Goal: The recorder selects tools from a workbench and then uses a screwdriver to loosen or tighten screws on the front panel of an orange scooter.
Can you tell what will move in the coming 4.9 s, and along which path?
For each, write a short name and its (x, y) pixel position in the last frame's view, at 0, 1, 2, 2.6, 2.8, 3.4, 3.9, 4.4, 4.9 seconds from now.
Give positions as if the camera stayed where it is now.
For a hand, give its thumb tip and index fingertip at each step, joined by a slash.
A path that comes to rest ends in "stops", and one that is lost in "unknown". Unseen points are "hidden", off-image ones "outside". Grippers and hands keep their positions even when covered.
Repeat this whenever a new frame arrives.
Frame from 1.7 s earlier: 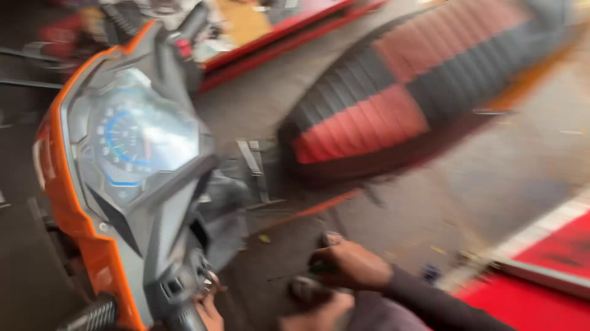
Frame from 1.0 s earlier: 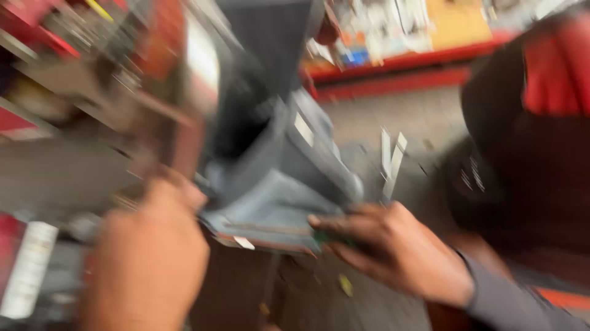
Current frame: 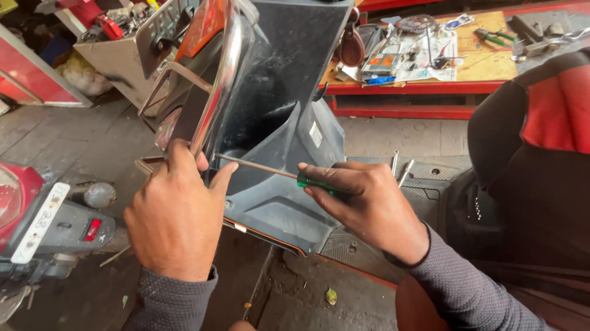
green-handled screwdriver: (288, 175) (291, 168) (277, 169) (281, 174) (292, 167) (294, 162) (280, 169) (272, 171) (288, 165)
bent metal bracket strip: hidden hidden (285, 268) (297, 230) (302, 229) (308, 229) (307, 228) (303, 243) (303, 239)
left hand: (231, 169)/(190, 169) (233, 169)/(197, 165) (261, 188)/(298, 177) (260, 159)/(270, 163) (255, 156)/(277, 151) (265, 154)/(280, 156) (262, 153)/(276, 160) (263, 163)/(287, 158) (269, 159)/(296, 150)
right hand: (312, 193)/(303, 168) (317, 173)/(312, 168) (328, 200)/(286, 167) (291, 217)/(298, 159) (348, 171)/(336, 171) (347, 169)/(344, 179) (324, 213)/(298, 176) (333, 192)/(283, 156) (313, 183)/(326, 154)

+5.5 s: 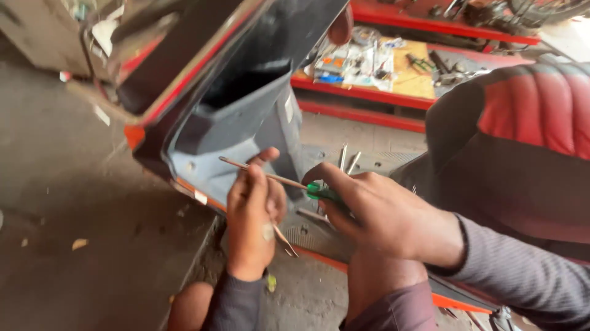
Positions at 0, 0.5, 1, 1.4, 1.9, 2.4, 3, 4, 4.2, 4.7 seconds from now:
green-handled screwdriver: (291, 182) (408, 122) (409, 24) (390, 28) (372, 36) (397, 119) (251, 178) (249, 167) (250, 173) (249, 173)
bent metal bracket strip: (280, 239) (303, 185) (333, 112) (331, 109) hidden hidden (235, 231) (248, 241) (245, 238) (241, 237)
left hand: (256, 165)/(277, 155) (243, 171)/(262, 172) outside outside outside outside (209, 175)/(218, 159) (217, 171)/(235, 163) (212, 169)/(225, 159) (213, 167)/(230, 158)
right hand: (321, 206)/(311, 181) (418, 142)/(411, 109) (437, 69)/(440, 22) (416, 75)/(417, 27) (397, 80)/(388, 35) (400, 146)/(401, 100) (270, 198)/(260, 175) (261, 159)/(252, 171) (265, 181)/(253, 171) (260, 185)/(248, 173)

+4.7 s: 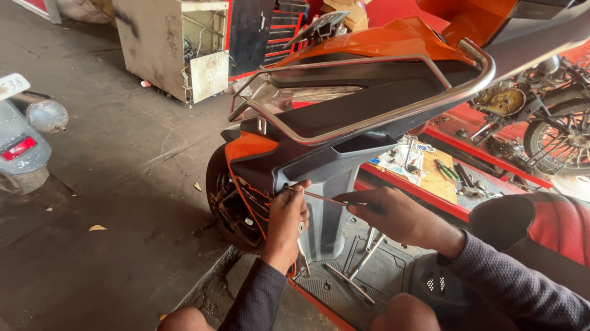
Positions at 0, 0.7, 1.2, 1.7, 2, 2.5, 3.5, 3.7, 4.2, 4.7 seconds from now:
green-handled screwdriver: (334, 200) (332, 200) (328, 197) (333, 192) (335, 196) (335, 200) (338, 201) (341, 200) (343, 204) (345, 203)
bent metal bracket strip: (302, 255) (323, 255) (327, 251) (328, 253) (329, 255) (336, 256) (340, 254) (340, 254) (337, 253) hidden
left hand: (301, 187)/(314, 185) (306, 189)/(313, 196) (307, 186)/(310, 194) (306, 184)/(318, 186) (302, 185)/(323, 184) (311, 185)/(329, 186) (308, 185)/(325, 192) (309, 184)/(327, 190) (308, 186)/(322, 193) (284, 201)/(279, 187)
right hand: (351, 210)/(337, 199) (349, 213)/(338, 198) (342, 213)/(331, 192) (376, 204)/(350, 182) (369, 218)/(361, 194) (375, 217)/(355, 206) (372, 217)/(364, 208) (370, 220)/(363, 199) (369, 228)/(369, 190) (370, 226)/(361, 203)

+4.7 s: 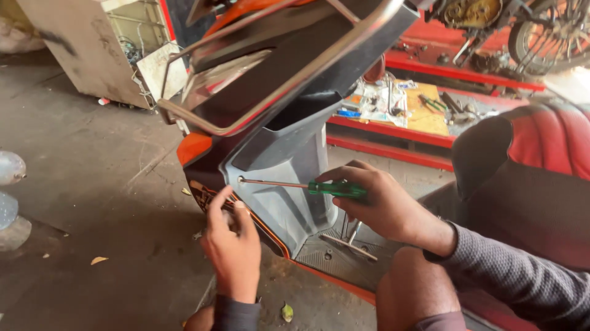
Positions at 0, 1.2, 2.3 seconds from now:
green-handled screwdriver: (304, 186) (311, 175) (302, 183)
bent metal bracket strip: hidden (274, 258) (296, 230)
left hand: (240, 202)/(231, 188) (263, 192)/(270, 187) (255, 173)/(272, 163)
right hand: (336, 203)/(321, 181) (327, 189)/(327, 174) (332, 197)/(325, 183)

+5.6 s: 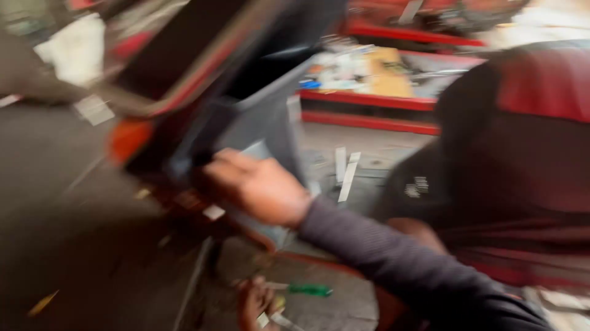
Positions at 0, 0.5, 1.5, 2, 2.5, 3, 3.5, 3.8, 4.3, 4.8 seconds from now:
green-handled screwdriver: hidden (286, 275) (281, 167) (272, 161) (280, 155) (279, 162) (276, 160) (280, 163) (299, 176) (328, 190)
bent metal bracket strip: hidden (288, 315) (268, 239) (268, 238) (279, 234) (282, 230) (283, 232) (279, 239) hidden hidden
right hand: (223, 192)/(204, 169) (326, 278)/(311, 254) (336, 171)/(332, 158) (333, 167)/(317, 159) (333, 159)/(327, 132) (331, 166)/(322, 138) (331, 168)/(311, 143) (336, 162)/(325, 159) (332, 174)/(312, 154) (350, 197)/(345, 183)

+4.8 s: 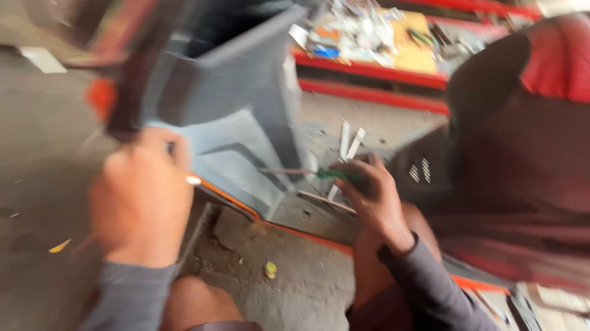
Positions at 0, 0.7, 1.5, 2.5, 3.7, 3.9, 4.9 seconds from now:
green-handled screwdriver: (315, 173) (346, 149) (345, 149) (346, 150) (296, 181) (253, 214) (302, 297)
bent metal bracket strip: hidden hidden hidden hidden (203, 273) (235, 277) (399, 143)
left hand: (182, 142)/(171, 145) (162, 158)/(160, 148) (131, 171)/(123, 162) (154, 155)/(136, 154) (196, 196)/(213, 192) (235, 207)/(257, 201) (287, 259)/(283, 246)
right hand: (338, 183)/(334, 168) (363, 164)/(363, 147) (359, 163)/(360, 147) (359, 164)/(361, 148) (338, 181)/(325, 182) (300, 222)/(291, 228) (392, 148)/(379, 164)

